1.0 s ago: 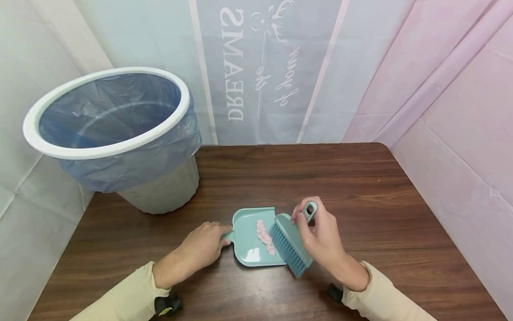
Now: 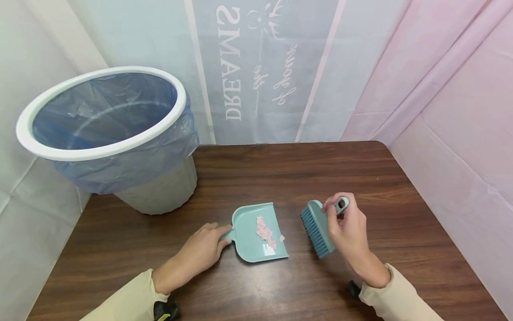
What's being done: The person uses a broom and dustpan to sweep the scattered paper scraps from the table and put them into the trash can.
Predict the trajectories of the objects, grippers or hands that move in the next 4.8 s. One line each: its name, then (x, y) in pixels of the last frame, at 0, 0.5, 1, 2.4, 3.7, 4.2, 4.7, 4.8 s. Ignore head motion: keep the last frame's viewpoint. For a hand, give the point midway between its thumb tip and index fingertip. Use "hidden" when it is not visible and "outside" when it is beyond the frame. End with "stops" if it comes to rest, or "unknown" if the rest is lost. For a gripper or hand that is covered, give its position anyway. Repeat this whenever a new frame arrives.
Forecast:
mint green dustpan: (256, 233) (258, 232) (258, 231) (245, 208) hidden hidden (91, 96) (93, 92)
teal hand brush: (321, 226) (294, 235) (306, 227) (334, 224) stops
pile of pale pink paper scraps: (265, 233) (267, 232) (268, 231) (259, 207) hidden hidden hidden hidden
left hand: (234, 236) (236, 235) (235, 235) (212, 211) unknown
right hand: (336, 203) (310, 209) (324, 203) (358, 198) stops

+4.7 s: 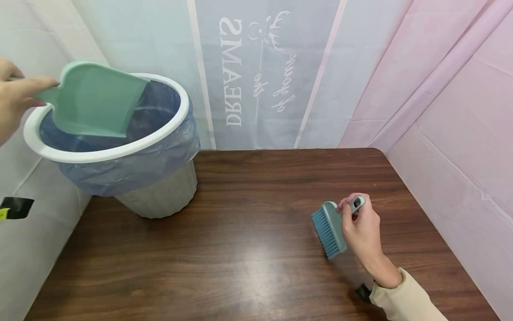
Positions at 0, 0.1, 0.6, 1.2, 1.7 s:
mint green dustpan: (98, 101) (100, 97) (92, 88) (99, 70) (136, 82)
left hand: (48, 85) (48, 83) (33, 71) (35, 68) (74, 82)

